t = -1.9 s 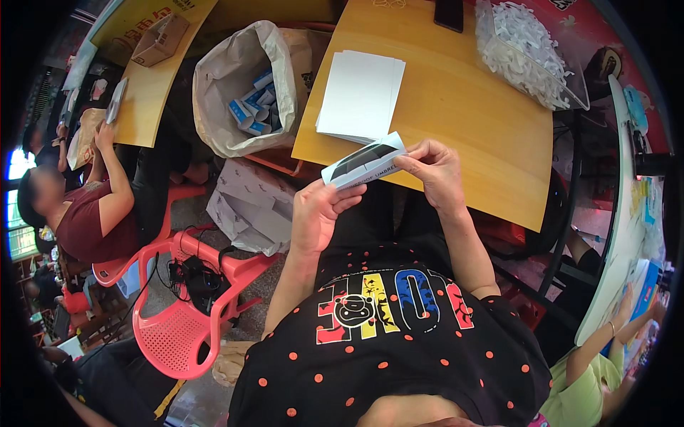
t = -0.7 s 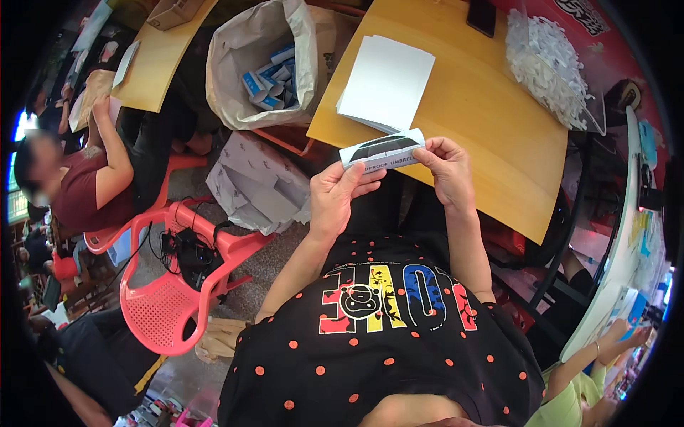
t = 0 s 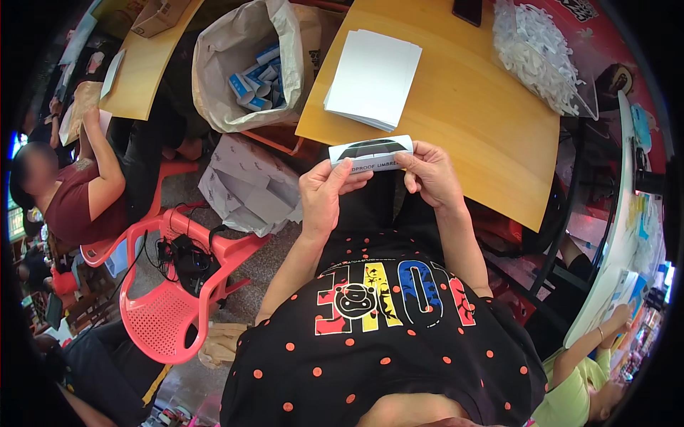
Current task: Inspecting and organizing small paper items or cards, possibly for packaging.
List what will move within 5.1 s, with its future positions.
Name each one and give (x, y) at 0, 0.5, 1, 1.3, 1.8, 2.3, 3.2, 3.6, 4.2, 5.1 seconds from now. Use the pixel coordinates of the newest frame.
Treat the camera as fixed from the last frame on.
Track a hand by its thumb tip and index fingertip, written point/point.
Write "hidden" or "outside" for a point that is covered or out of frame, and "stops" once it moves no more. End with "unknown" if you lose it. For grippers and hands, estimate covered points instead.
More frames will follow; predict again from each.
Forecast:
left hand: (345, 160)/(358, 159) (350, 159)/(365, 157) (357, 162)/(365, 157) (345, 159)/(354, 154) (358, 167)/(361, 155) (361, 167)/(363, 155) (356, 169)/(358, 157) (356, 170)/(357, 158) (353, 172)/(354, 158) (361, 172)/(363, 159)
right hand: (401, 152)/(394, 152) (404, 151)/(397, 151) (400, 152)/(393, 150) (413, 157)/(413, 145) (408, 161)/(410, 158) (402, 162)/(402, 154) (411, 148)/(410, 149) (405, 158)/(402, 159) (411, 147)/(409, 149) (412, 181)/(415, 176)

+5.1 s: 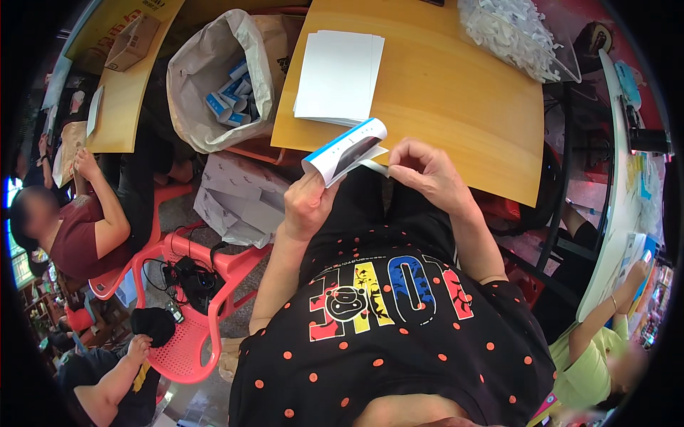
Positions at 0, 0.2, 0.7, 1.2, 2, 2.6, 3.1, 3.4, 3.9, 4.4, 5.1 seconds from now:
printed paper umbrella sleeve: (345, 152) (348, 150) (336, 148) (332, 130) (338, 137) (351, 139) (351, 161) (289, 155) hidden hidden hidden
printed paper umbrella sleeve: (339, 75) (339, 75) (339, 75) (339, 75) (339, 75) (339, 75) (339, 75) (339, 75) (334, 77) (324, 93) (340, 168)
white adhesive backing strip: (374, 165) (385, 154) (429, 109) hidden hidden hidden hidden hidden hidden hidden hidden
left hand: (338, 174)/(337, 161) (344, 172)/(341, 158) (327, 167)/(329, 154) (309, 142)/(322, 135) (321, 148)/(330, 140) (351, 149)/(347, 140) (319, 170)/(328, 172) (254, 173)/(259, 175) (262, 163)/(264, 154) (276, 144)/(304, 140) (321, 190)/(335, 183)
right hand: (388, 175)/(392, 170) (378, 170)/(385, 162) (483, 96)/(487, 92) (416, 98)/(416, 90) (376, 133)/(374, 126) (373, 137)/(369, 132) (384, 157)/(385, 169) (375, 138)/(364, 149) (365, 123)/(360, 108) (369, 131)/(360, 123) (378, 150)/(375, 153)

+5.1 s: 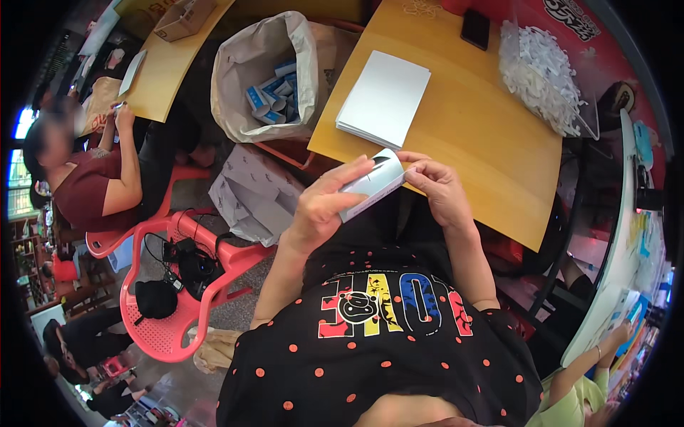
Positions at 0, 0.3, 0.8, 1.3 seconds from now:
printed paper umbrella sleeve: (372, 183) (381, 165) (382, 170) (376, 170)
left hand: (352, 199)/(367, 194) (331, 184)/(335, 166) (353, 196)/(368, 179) (355, 185)/(364, 178)
right hand: (410, 173)/(406, 176) (417, 167)/(414, 164) (417, 167)/(418, 165) (409, 167)/(412, 161)

